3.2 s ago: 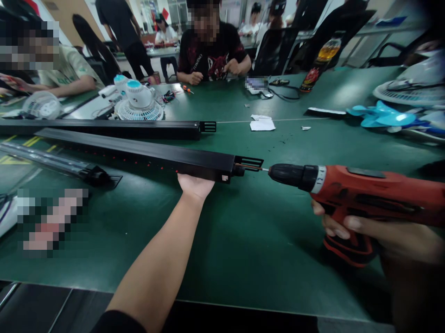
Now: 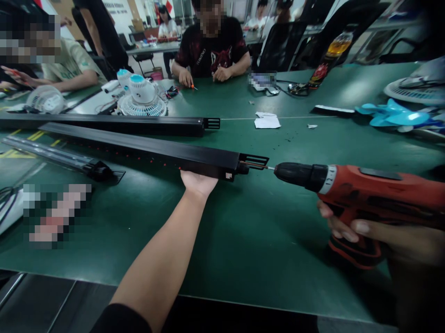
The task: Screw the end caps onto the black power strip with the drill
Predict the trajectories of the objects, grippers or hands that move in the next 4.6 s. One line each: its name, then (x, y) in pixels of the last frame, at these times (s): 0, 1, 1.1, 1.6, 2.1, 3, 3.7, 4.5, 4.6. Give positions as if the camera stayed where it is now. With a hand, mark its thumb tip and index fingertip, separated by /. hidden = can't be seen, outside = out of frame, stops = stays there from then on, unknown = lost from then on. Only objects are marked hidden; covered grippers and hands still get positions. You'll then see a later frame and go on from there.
orange and black cordless drill: (369, 199) (371, 197) (371, 197) (371, 196) (374, 198) (349, 187) (346, 188) (332, 187) (331, 185)
left hand: (188, 154)/(197, 138) (187, 155)/(199, 139) (188, 155)/(200, 138) (187, 154)/(200, 138) (188, 154)/(199, 139) (189, 160)/(195, 143) (186, 161)/(199, 158) (199, 166)/(204, 172) (197, 171)/(203, 175)
right hand: (338, 220)/(322, 208) (347, 218)/(326, 207) (347, 219)/(325, 210) (353, 219)/(323, 204) (350, 213)/(319, 203) (340, 184)/(313, 188) (338, 180)/(316, 184) (325, 177)/(309, 179) (323, 175)/(308, 179)

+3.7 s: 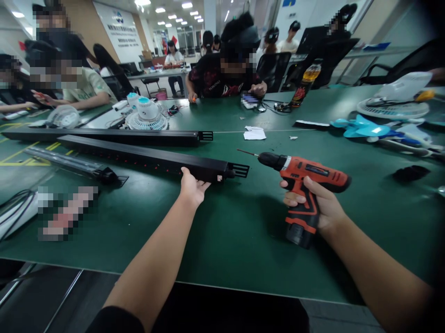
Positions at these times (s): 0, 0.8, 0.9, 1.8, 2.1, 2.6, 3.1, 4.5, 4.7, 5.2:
orange and black cordless drill: (306, 184) (298, 184) (298, 183) (296, 182) stops
left hand: (182, 167)/(195, 165) (194, 171)/(199, 177) (192, 175)/(198, 180) (200, 167)/(200, 161) (207, 173)/(201, 161) (209, 167)/(203, 167) (211, 164)/(201, 172) (220, 174)/(205, 170) (221, 169)/(206, 172) (224, 163)/(207, 169)
right hand: (297, 177)/(287, 183) (289, 175)/(283, 180) (289, 174)/(283, 180) (285, 173)/(278, 181) stops

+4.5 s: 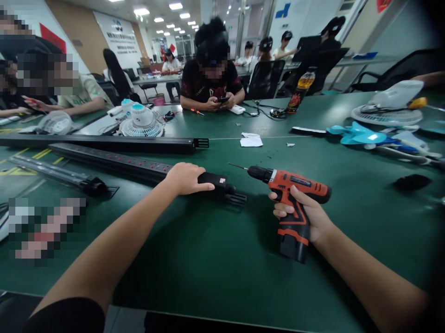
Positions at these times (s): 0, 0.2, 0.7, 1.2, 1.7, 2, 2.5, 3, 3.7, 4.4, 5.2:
orange and black cordless drill: (293, 194) (292, 192) (294, 192) (294, 194) (294, 194) (286, 192) (271, 194) (268, 194) (273, 193) (291, 195) (306, 195)
left hand: (215, 185)/(200, 179) (216, 179)/(201, 181) (219, 172)/(202, 178) (215, 169)/(202, 178) (212, 172)/(208, 171) (211, 171)/(206, 173) (211, 171)/(206, 175) (210, 171)/(206, 174) (190, 174)/(196, 174) (174, 170)/(182, 171) (158, 172)/(178, 165)
right hand: (285, 186)/(275, 195) (285, 185)/(275, 195) (285, 185)/(275, 195) (284, 186)/(275, 196) (286, 185)/(274, 191) (279, 183)/(266, 184) (259, 183)/(254, 185) (258, 182)/(252, 180) (262, 181)/(254, 183) (285, 182)/(271, 187) (300, 188)/(277, 195)

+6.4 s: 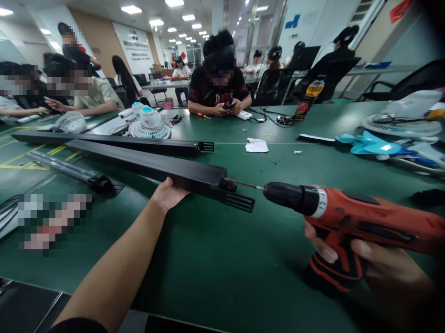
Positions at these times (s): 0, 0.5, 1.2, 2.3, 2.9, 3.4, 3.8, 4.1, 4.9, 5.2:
orange and black cordless drill: (357, 227) (354, 223) (349, 221) (350, 221) (348, 220) (345, 213) (345, 211) (345, 211) (347, 216) (347, 217)
left hand: (170, 176)/(185, 169) (172, 176)/(186, 167) (177, 176)/(187, 172) (179, 174)/(190, 170) (178, 173)/(189, 169) (177, 172)/(188, 167) stops
right hand: (345, 237)/(314, 221) (341, 232)/(311, 220) (335, 231)/(306, 221) (343, 256)/(305, 227) (328, 240)/(304, 221) (329, 234)/(305, 206) (327, 233)/(301, 214) (325, 229)/(302, 211) (326, 238)/(299, 217) (321, 236)/(298, 217)

